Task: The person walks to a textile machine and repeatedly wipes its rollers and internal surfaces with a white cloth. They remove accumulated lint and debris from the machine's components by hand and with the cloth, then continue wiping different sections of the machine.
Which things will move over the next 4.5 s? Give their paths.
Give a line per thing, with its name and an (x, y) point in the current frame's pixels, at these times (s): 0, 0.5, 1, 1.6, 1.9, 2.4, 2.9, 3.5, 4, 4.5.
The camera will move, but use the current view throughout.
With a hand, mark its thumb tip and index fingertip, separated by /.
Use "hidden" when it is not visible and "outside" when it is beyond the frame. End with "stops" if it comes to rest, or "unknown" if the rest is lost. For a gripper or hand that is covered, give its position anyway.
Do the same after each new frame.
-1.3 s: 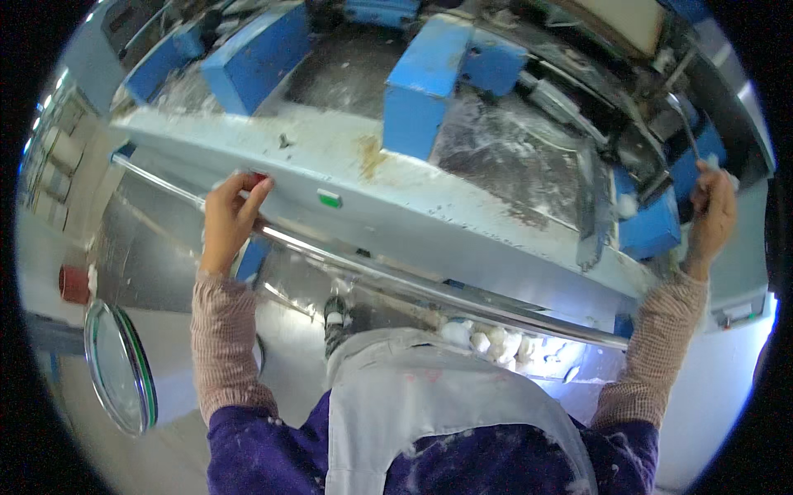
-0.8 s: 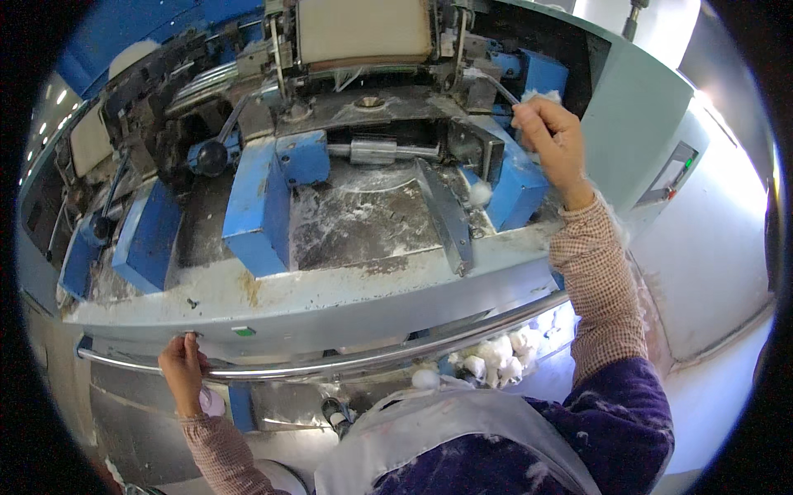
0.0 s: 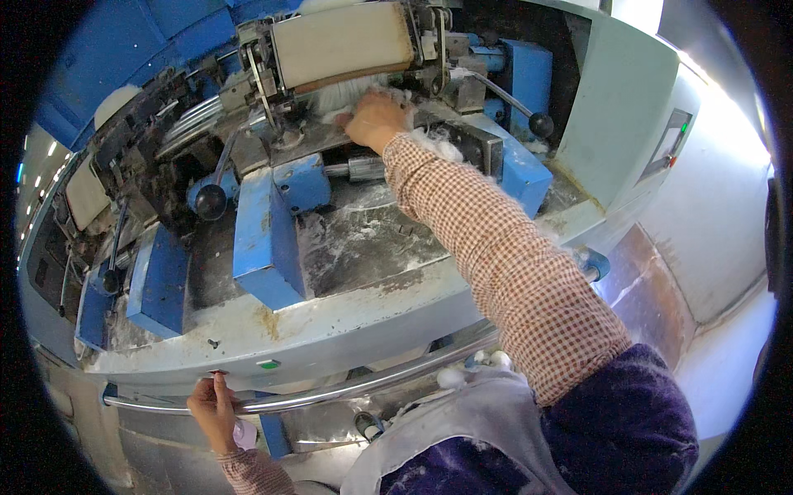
white cotton fiber web: (351, 97) (365, 115) (377, 142) (369, 151) (373, 152) (360, 153) (366, 148) (370, 145) (361, 144) (383, 166)
left hand: (217, 375)/(225, 390) (216, 375)/(225, 390) (216, 375)/(224, 391) (218, 375)/(229, 391) (218, 375)/(228, 390) (219, 375)/(229, 389) (219, 375)/(230, 386) (220, 370)/(228, 392) (218, 375)/(226, 390) (284, 324)/(286, 306)
right hand: (337, 120)/(365, 107) (393, 144)/(400, 112) (304, 109)/(373, 78) (354, 95)/(369, 90) (342, 94)/(363, 82) (342, 94)/(351, 88) (349, 78)/(350, 80) (359, 78)/(357, 81) (367, 136)/(368, 135) (387, 204)/(398, 184)

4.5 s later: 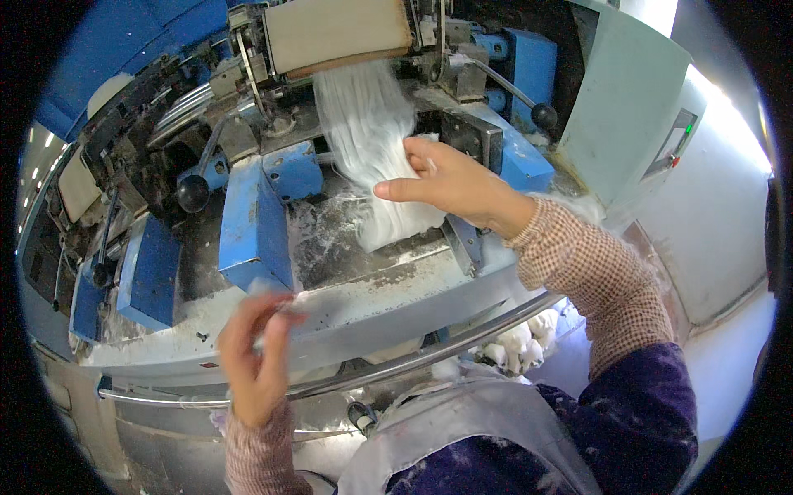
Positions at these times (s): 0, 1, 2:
white cotton fiber web: (375, 155) (373, 162) (360, 131)
left hand: (271, 319)/(274, 300) (359, 125)/(377, 140) (339, 214)/(376, 184)
right hand: (379, 194)/(392, 173) (365, 200)/(368, 216) (467, 383)/(466, 379)

